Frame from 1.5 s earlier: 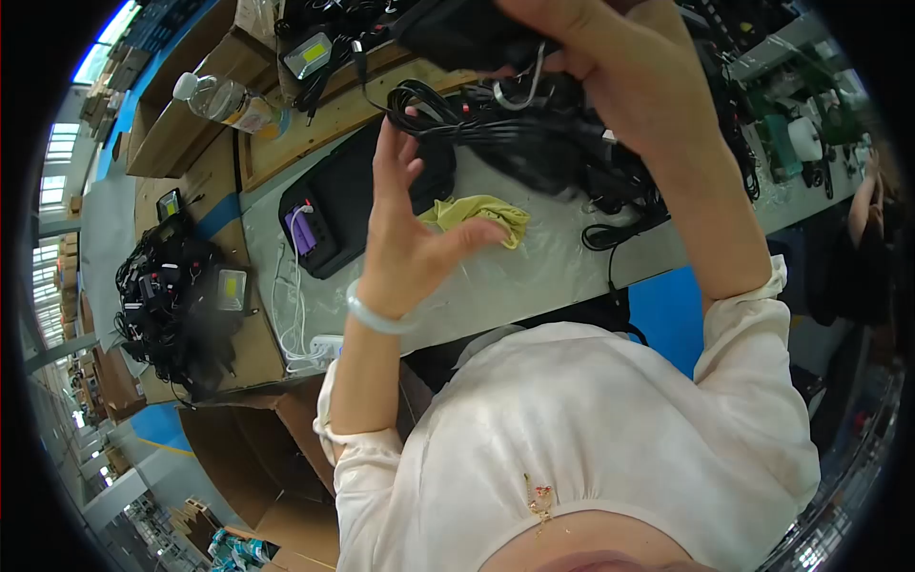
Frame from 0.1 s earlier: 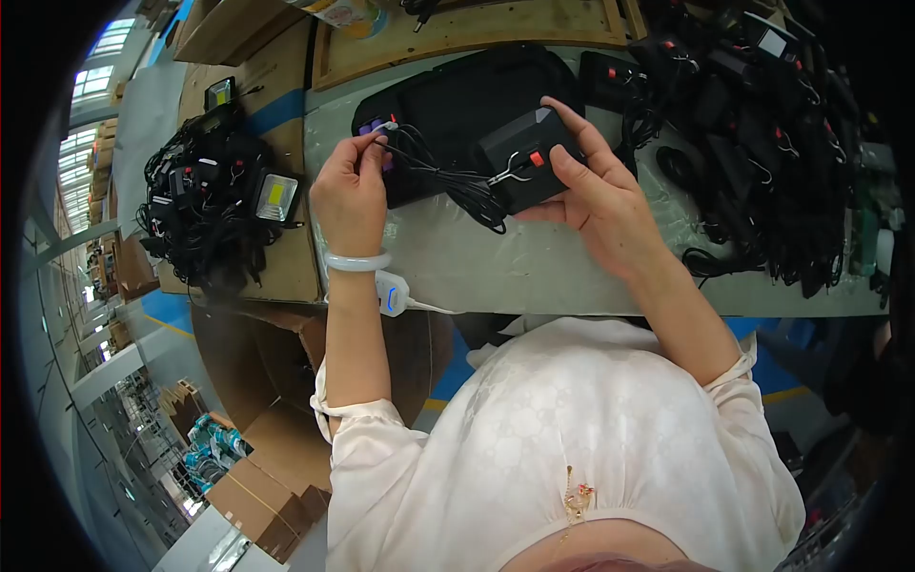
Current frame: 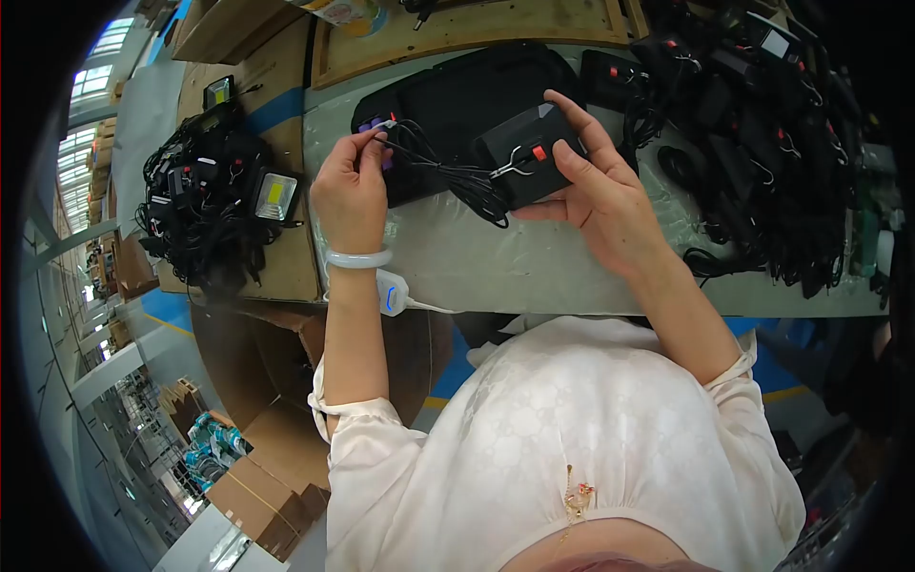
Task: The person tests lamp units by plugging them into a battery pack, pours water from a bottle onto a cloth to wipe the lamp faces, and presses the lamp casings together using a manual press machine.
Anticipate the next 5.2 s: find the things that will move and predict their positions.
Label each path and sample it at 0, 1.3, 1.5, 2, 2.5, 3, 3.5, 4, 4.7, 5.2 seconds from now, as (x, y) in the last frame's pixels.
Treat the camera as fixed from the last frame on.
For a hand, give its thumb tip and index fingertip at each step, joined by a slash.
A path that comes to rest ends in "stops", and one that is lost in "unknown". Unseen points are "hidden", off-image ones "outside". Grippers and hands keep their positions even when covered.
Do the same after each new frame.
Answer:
black LED lamp with cable: (532, 153) (513, 275) (524, 281) (540, 286) (189, 194) (179, 183) hidden hidden hidden hidden
black LED lamp with cable: hidden hidden hidden hidden hidden (668, 37) (724, 74) (621, 176) (563, 137) (565, 145)
yellow cloth: (578, 180) (578, 180) (574, 185) (563, 179) (618, 234) (606, 238) stops
left hand: (378, 137)/(380, 136) (425, 260)/(534, 247) (449, 259)/(541, 247) (466, 257)/(562, 256) (204, 184)/(166, 180) (191, 175)/(168, 161) (587, 177)/(583, 151) (427, 254)/(444, 225) (390, 140)/(385, 137) (394, 142)/(383, 141)
right hand: (560, 144)/(538, 108) (607, 220)/(602, 199) (607, 204)/(608, 194) (589, 207)/(602, 204) (657, 219)/(638, 196) (663, 62)/(681, 10) unknown

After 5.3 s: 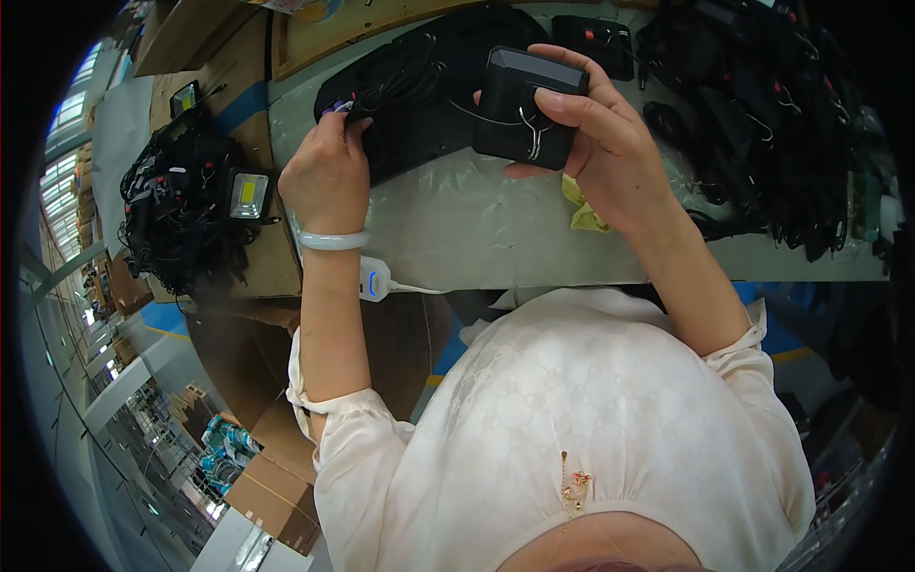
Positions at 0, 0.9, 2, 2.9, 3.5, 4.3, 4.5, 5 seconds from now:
black LED lamp with cable: (529, 107) (503, 217) (416, 272) (260, 141) (214, 101) stops
black LED lamp with cable: hidden hidden hidden hidden (626, 163) (552, 176) (553, 163) (566, 153)
yellow cloth: (582, 206) (598, 180) (564, 150) (564, 150) (564, 150) hidden hidden hidden
left hand: (353, 123)/(343, 123) (446, 204)/(500, 177) (335, 278)/(387, 198) (614, 246)/(576, 81) (496, 311)/(508, 257) (330, 142)/(330, 137) (334, 132)/(332, 129) (356, 130)/(349, 128)
right hand: (541, 96)/(528, 57) (605, 202)/(597, 172) (596, 202)/(575, 208) unknown

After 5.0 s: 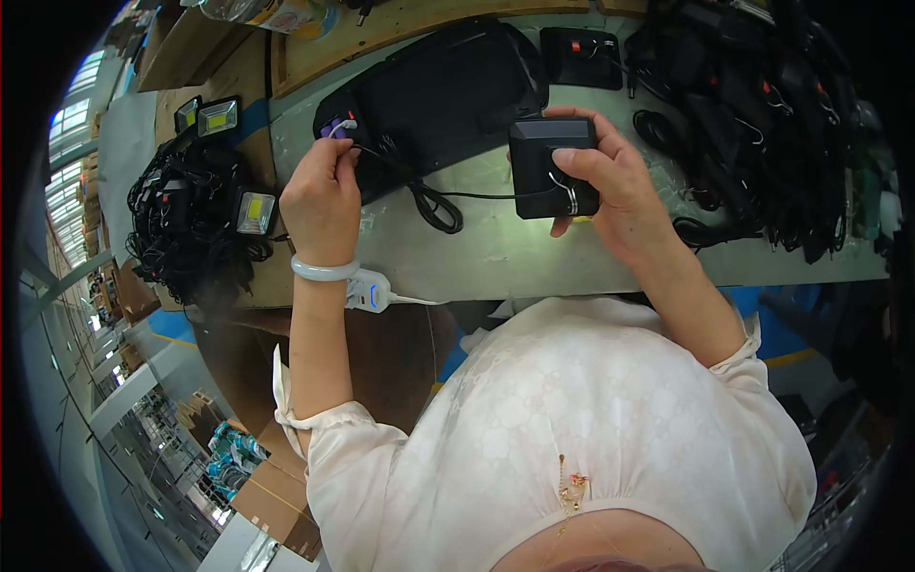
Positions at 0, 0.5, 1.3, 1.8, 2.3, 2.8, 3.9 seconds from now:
black LED lamp with cable: (553, 167) (564, 170) (488, 223) (526, 249) (539, 242) (99, 219) hidden
black LED lamp with cable: (580, 57) (580, 57) (580, 57) (580, 57) (580, 57) (580, 57) (630, 115)
yellow cloth: hidden hidden (566, 168) (493, 185) (588, 151) stops
left hand: (352, 149)/(346, 147) (350, 152)/(345, 152) (416, 221)/(500, 174) (473, 225)/(531, 208) (480, 216)/(559, 211) (114, 201)/(86, 203) (585, 248)/(563, 244)
right hand: (559, 153)/(541, 118) (574, 158)/(557, 122) (608, 187)/(606, 174) (509, 214)/(536, 207) (563, 219)/(565, 192) (595, 74)/(557, 4) (671, 94)/(638, 80)

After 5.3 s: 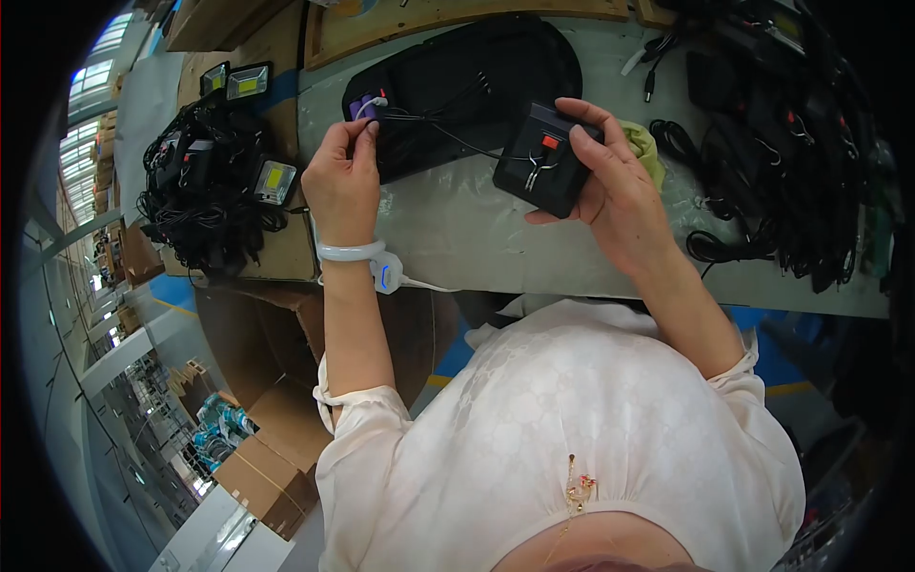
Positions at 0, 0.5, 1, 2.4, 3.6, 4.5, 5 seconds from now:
black LED lamp with cable: (545, 157) (546, 158) (578, 227) (571, 245) (142, 154) hidden hidden
black LED lamp with cable: hidden hidden hidden hidden hidden (696, 119) (622, 166)
left hand: (372, 123)/(367, 127) (380, 127)/(372, 125) (572, 301)/(559, 220) (521, 227)/(567, 212) (155, 153)/(129, 146) (489, 184)/(476, 148) (433, 246)/(442, 216)
right hand: (578, 127)/(554, 104) (554, 154)/(547, 104) (581, 269)/(594, 181) (602, 216)/(587, 200) (770, 173)/(773, 159) (770, 162)/(704, 19) (648, 163)/(612, 112)

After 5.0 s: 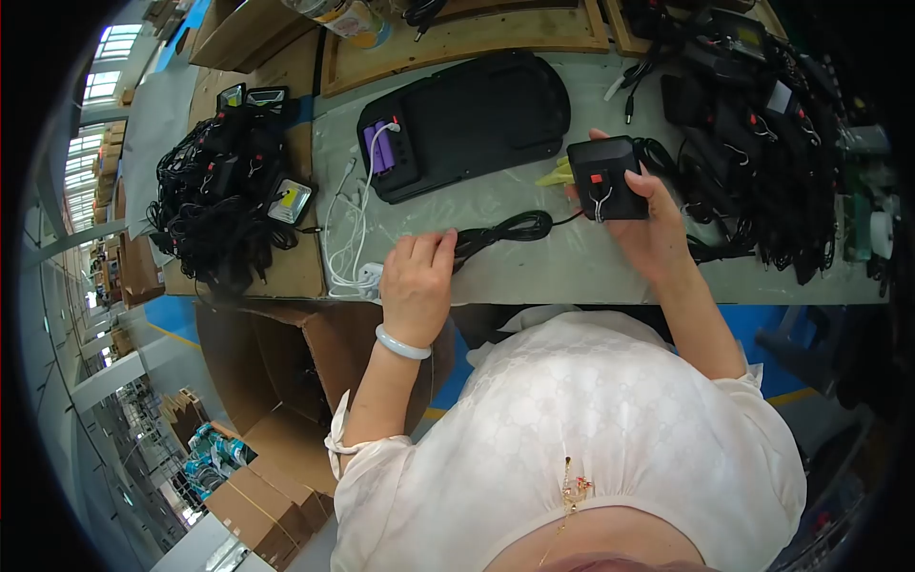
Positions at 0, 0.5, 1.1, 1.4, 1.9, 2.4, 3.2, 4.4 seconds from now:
black LED lamp with cable: (608, 179) (598, 184) (549, 157) (552, 152) (549, 167) (555, 164) (542, 164) (512, 240)
yellow cloth: (556, 174) (556, 174) (556, 174) (556, 174) (556, 174) (556, 174) (556, 174) (582, 180)
left hand: (440, 260)/(449, 232) (448, 249)/(441, 238) (388, 144)/(385, 144) (389, 154)/(384, 158) (391, 152)/(383, 156) (383, 142)/(373, 149) (393, 137)/(387, 143) (457, 245)/(536, 233)
right hand: (628, 171)/(596, 133) (625, 169)/(608, 132) (573, 129)/(556, 99) (568, 130)/(559, 100) (558, 155)/(552, 112) (561, 148)/(559, 115) (547, 145)/(542, 116) (619, 201)/(618, 181)

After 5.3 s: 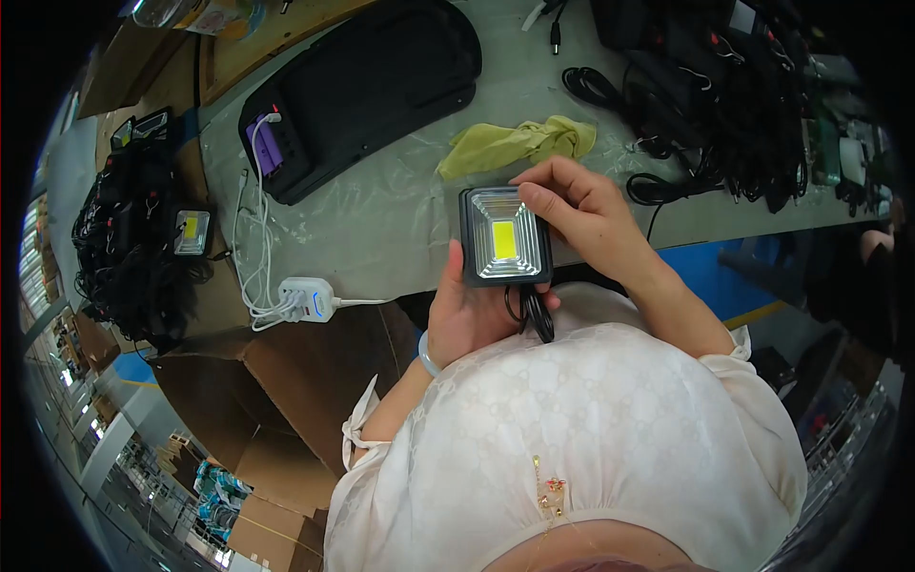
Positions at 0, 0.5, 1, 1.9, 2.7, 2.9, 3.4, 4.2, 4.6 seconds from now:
black LED lamp with cable: (505, 236) (503, 239) (483, 214) stops
yellow cloth: (515, 144) (515, 144) (528, 130) (513, 139) (553, 88) (538, 98) (545, 118) (562, 108) (563, 108)
clear plastic water bottle: (197, 14) (197, 14) (197, 14) (197, 14) (198, 47) (345, 110) (380, 126) (399, 92) (428, 82)
left hand: (432, 238)/(531, 237) (427, 243)/(528, 239) (438, 206)/(410, 180) (421, 126)/(409, 113) (246, 69)/(161, 51) (333, 167)/(297, 76) (336, 194)/(428, 89) (332, 150)/(460, 63) (383, 123)/(513, 67)
right hand: (523, 189)/(513, 192) (524, 188)/(516, 185) (571, 113)/(555, 120) (562, 109)/(528, 125) (600, 67)/(566, 40) (598, 70)/(551, 41) (603, 90)/(558, 81) (618, 88)/(570, 71) (618, 86)/(568, 70)

